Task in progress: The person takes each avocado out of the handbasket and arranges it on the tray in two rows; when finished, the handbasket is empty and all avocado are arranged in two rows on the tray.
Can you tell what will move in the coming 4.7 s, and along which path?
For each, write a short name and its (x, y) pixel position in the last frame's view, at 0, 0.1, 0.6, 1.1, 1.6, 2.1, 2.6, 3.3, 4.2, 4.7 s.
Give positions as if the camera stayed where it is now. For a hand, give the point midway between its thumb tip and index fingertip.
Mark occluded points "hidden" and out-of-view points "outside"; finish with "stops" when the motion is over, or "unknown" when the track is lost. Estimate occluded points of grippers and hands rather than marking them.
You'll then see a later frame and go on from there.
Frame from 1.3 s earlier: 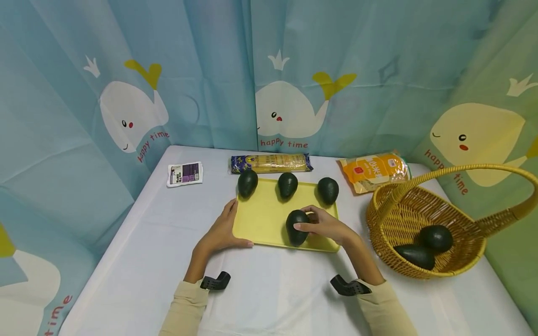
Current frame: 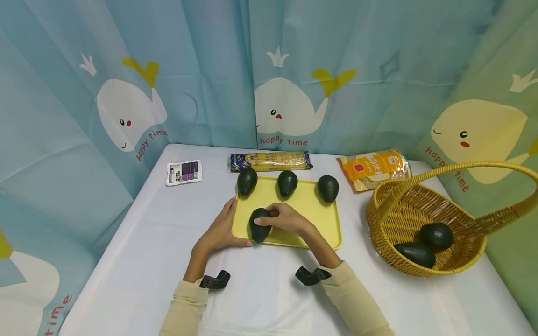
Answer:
dark green avocado: (260, 225) (258, 225) (249, 224) (243, 222) (243, 223) stops
right hand: (271, 217) (269, 216) (259, 215) (255, 213) (256, 213) (257, 216) (252, 213) (253, 214) (264, 210) (284, 203)

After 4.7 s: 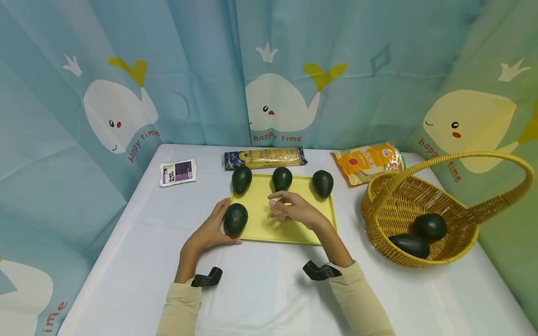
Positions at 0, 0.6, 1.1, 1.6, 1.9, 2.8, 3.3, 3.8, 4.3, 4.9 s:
right hand: (280, 200) (311, 197) (358, 215) (418, 228) (430, 216) (445, 205) (448, 209) unknown

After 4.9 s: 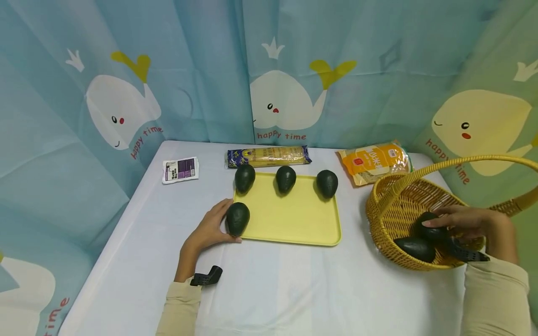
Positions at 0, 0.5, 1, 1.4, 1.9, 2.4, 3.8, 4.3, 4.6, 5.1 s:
dark green avocado: (431, 227) (432, 225) (435, 221) (436, 214) (438, 205) (434, 201) (437, 201) (439, 209) (442, 218) (429, 233)
right hand: (444, 218) (443, 217) (449, 211) (443, 208) (447, 203) (446, 195) (452, 198) (457, 208) (454, 210) (436, 228)

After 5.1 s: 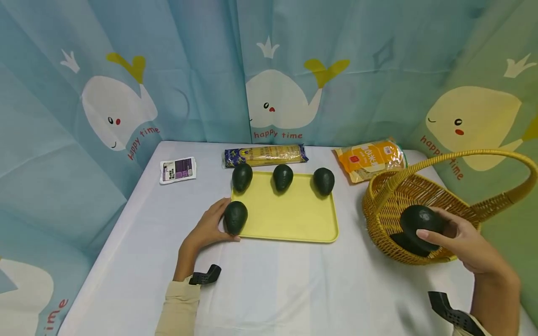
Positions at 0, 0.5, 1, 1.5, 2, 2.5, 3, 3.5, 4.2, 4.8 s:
dark green avocado: (422, 227) (391, 233) (354, 233) (325, 223) (301, 220) (289, 221) (285, 221) stops
right hand: (430, 223) (398, 231) (364, 227) (336, 218) (312, 212) (298, 212) stops

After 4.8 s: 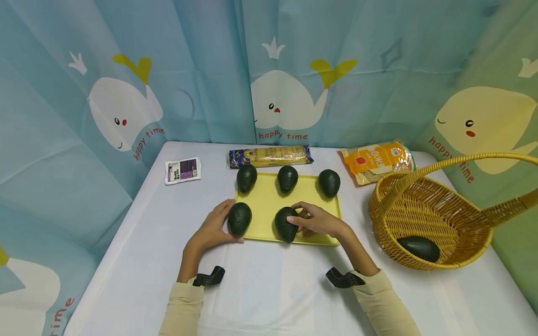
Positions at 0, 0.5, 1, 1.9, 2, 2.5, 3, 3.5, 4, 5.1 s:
right hand: (300, 214) (300, 214) (300, 213) (314, 211) (317, 212) (347, 224) (392, 225) (431, 219) (430, 215) (427, 234)

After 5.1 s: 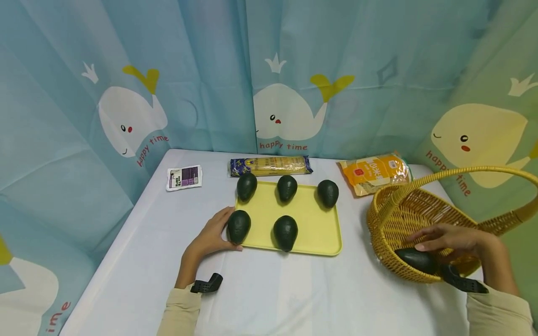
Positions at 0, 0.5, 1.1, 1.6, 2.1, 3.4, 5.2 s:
dark green avocado: (417, 260) (416, 260) (415, 257) (414, 256) (411, 255) (409, 237) hidden
right hand: (424, 244) (424, 247) (423, 248) (422, 249) (417, 250) (420, 231) unknown

